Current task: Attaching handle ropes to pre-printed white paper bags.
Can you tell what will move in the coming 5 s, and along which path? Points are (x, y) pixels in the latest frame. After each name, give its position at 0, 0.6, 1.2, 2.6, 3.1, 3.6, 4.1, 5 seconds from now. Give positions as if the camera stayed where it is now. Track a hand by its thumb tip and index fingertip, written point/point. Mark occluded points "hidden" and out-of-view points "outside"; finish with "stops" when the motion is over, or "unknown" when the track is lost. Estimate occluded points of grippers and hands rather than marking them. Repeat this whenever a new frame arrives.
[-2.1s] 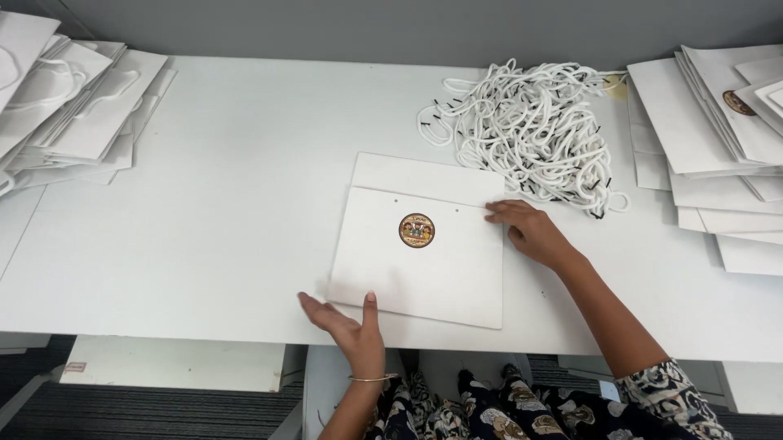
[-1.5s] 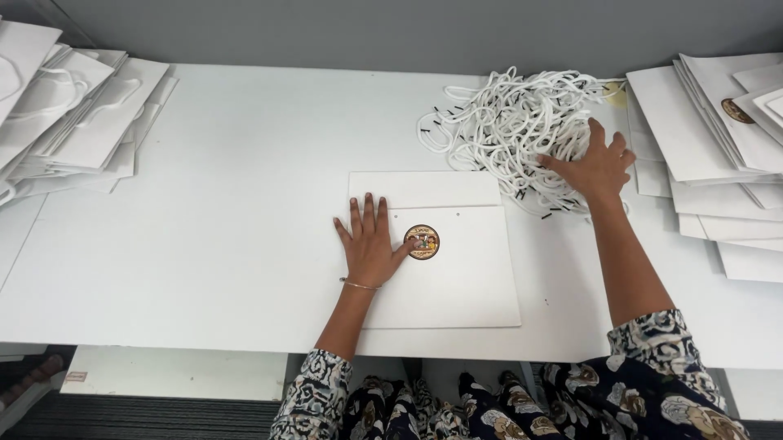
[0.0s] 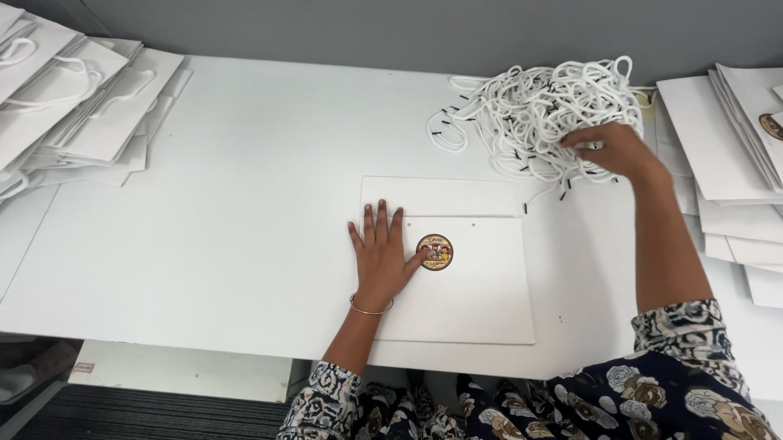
white handle rope with black tips: hidden (587, 123) (564, 205) (577, 242) (490, 261) (480, 277) stops
left hand: (431, 250)/(397, 210) (430, 251)/(401, 218) (428, 253)/(404, 220) (426, 249)/(406, 218) (424, 250)/(404, 218) (400, 238)/(401, 221) (393, 233)/(399, 224) (392, 238)/(400, 224)
right hand: (576, 155)/(566, 142) (572, 120)/(583, 117) (575, 184)/(565, 198) (531, 263)/(533, 264) (471, 249)/(469, 243) (419, 234)/(421, 231) (418, 233)/(420, 230) (413, 235)/(415, 231)

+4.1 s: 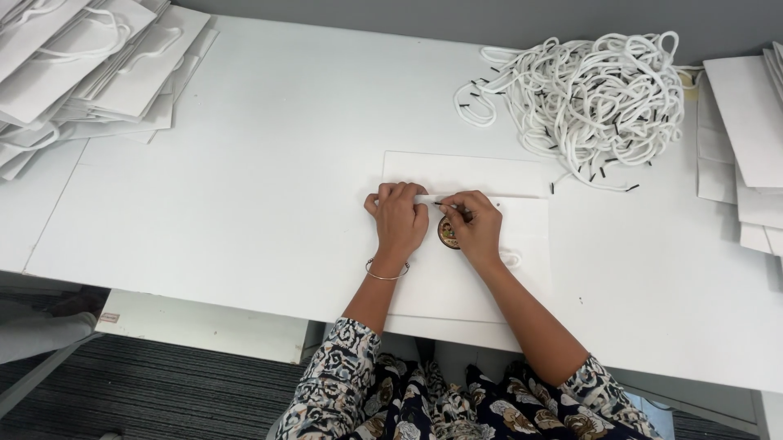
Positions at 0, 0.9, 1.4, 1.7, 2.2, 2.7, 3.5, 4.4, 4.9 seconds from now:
white handle rope with black tips: (508, 255) (506, 255) (505, 255) (508, 255) (486, 259) (481, 246) (453, 229) (474, 240) (482, 242)
left hand: (417, 205)/(424, 197) (416, 210)/(425, 196) (425, 211)/(425, 199) (426, 211)/(427, 199) (430, 211)/(427, 205) (431, 217)/(427, 219) (427, 212)/(424, 222) (458, 242)/(466, 226) (462, 254)/(460, 238)
right hand: (443, 206)/(446, 203) (438, 208)/(441, 204) (437, 209)/(438, 206) (439, 206)/(439, 202) (440, 210)/(433, 199) (440, 206)/(441, 203) (443, 229)/(453, 223) (477, 243)/(473, 253) (560, 193)/(548, 193)

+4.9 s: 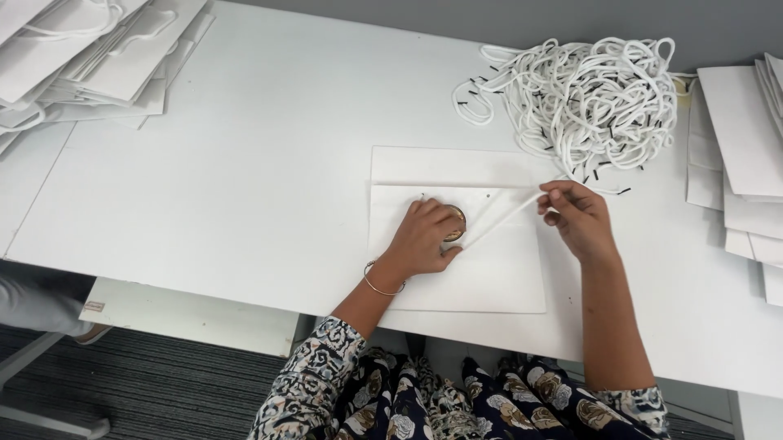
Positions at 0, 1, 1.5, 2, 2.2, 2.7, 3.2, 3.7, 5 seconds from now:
white handle rope with black tips: (477, 238) (488, 256) (489, 256) (489, 257) (488, 258) (487, 257) (485, 258) (476, 258) (440, 257)
left hand: (457, 250)/(455, 233) (491, 267)/(478, 191) (495, 266)/(480, 194) (492, 268)/(481, 203) (491, 267)/(480, 210) (490, 266)/(477, 213) (487, 265)/(479, 211) (498, 266)/(489, 205) (422, 212)/(418, 196)
right hand: (555, 191)/(544, 191) (501, 205)/(498, 197) (494, 205)/(497, 201) (489, 209)/(495, 208) (487, 210)/(499, 199) (491, 212)/(485, 207) (484, 209)/(484, 196) (493, 201)/(486, 189) (501, 205)/(498, 205)

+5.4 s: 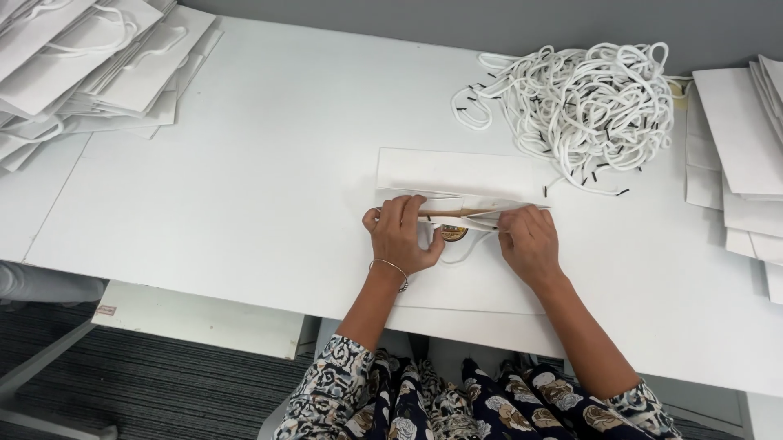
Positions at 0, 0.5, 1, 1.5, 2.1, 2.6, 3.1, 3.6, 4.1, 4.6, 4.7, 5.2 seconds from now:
white handle rope with black tips: (472, 122) (472, 122) (472, 122) (472, 122) (472, 122) (472, 122) (461, 115) (508, 142) (496, 172) (513, 170) (515, 164) (484, 183)
left hand: (435, 224)/(424, 202) (440, 218)/(425, 196) (404, 215)/(413, 200) (409, 226)/(424, 209) (414, 228)/(422, 208) (408, 218)/(412, 209) (409, 220)/(411, 211) (413, 223)/(415, 210) (412, 223)/(415, 212) (409, 222)/(412, 212) stops
right hand: (503, 223)/(506, 229) (493, 223)/(484, 216) (480, 248)/(475, 229) (474, 238)/(463, 199) (474, 237)/(457, 230) (485, 195)/(475, 190) (467, 129)/(470, 128) (517, 133)/(517, 137) (470, 183)/(458, 170) (462, 192)/(457, 179) (463, 197)/(459, 188) (436, 196)/(430, 193)

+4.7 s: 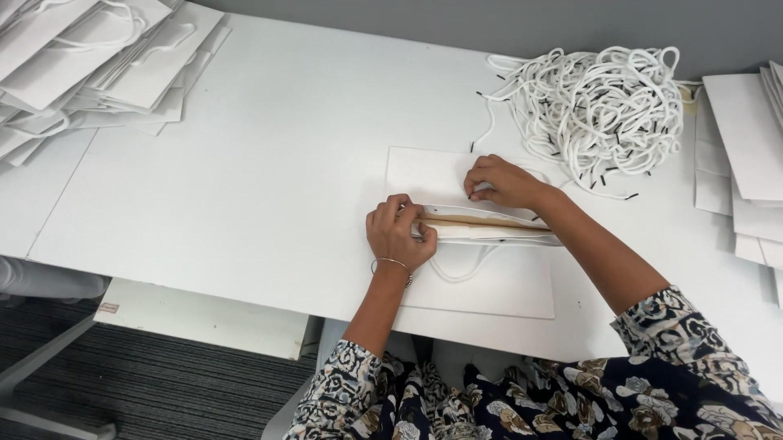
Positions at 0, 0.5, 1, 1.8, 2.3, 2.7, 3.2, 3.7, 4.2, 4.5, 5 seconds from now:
white handle rope with black tips: (529, 172) (498, 191) (499, 192) (507, 192) (473, 192) (468, 194) (465, 189) (487, 164) (491, 182) (478, 185) (483, 194)
left hand: (419, 226)/(422, 218) (423, 222)/(425, 217) (430, 215)/(429, 214) (428, 215)/(426, 213) (422, 225)/(427, 214) (420, 227)/(427, 214) (447, 219)/(456, 207) (470, 226)/(475, 222) (473, 226)/(486, 219) (469, 226)/(487, 216) (459, 225)/(494, 209)
right hand: (473, 203)/(470, 194) (446, 202)/(441, 198) (447, 204)/(441, 204) (438, 221)/(440, 203) (458, 197)/(452, 194) (465, 204)/(461, 207) (457, 188)/(454, 194) (513, 131)/(511, 135) (495, 195)/(509, 193) (492, 202)/(500, 199) (507, 198)/(503, 194)

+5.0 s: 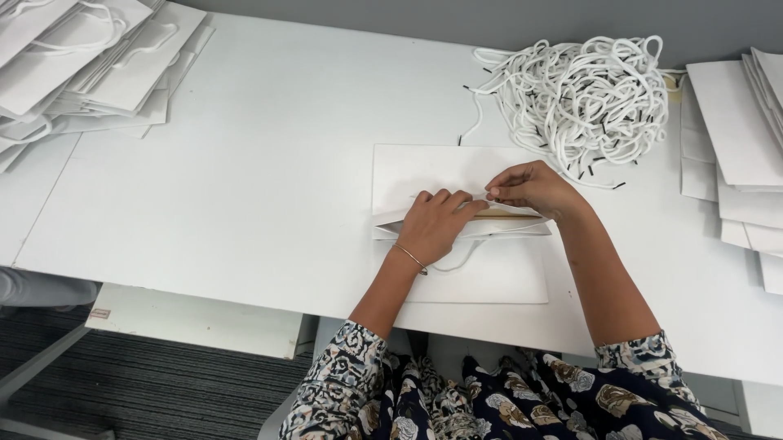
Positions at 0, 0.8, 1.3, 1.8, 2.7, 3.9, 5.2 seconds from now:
white paper bag with round logo: (459, 226) (459, 226) (462, 226) (463, 227) (461, 225) (459, 232) (365, 159)
white handle rope with black tips: (471, 189) (472, 188) (476, 187) (477, 187) (477, 186) (462, 170) (462, 170)
left hand: (449, 221)/(483, 204) (447, 218)/(485, 201) (447, 219)/(486, 199) (446, 221)/(486, 197) (444, 221)/(483, 195) (430, 190)/(445, 175) (460, 234)/(421, 180)
right hand: (496, 192)/(492, 189) (494, 195)/(492, 189) (497, 210)/(503, 194) (497, 207)/(505, 194) (503, 204)/(505, 199) (533, 146)/(530, 145) (452, 162)/(460, 131)

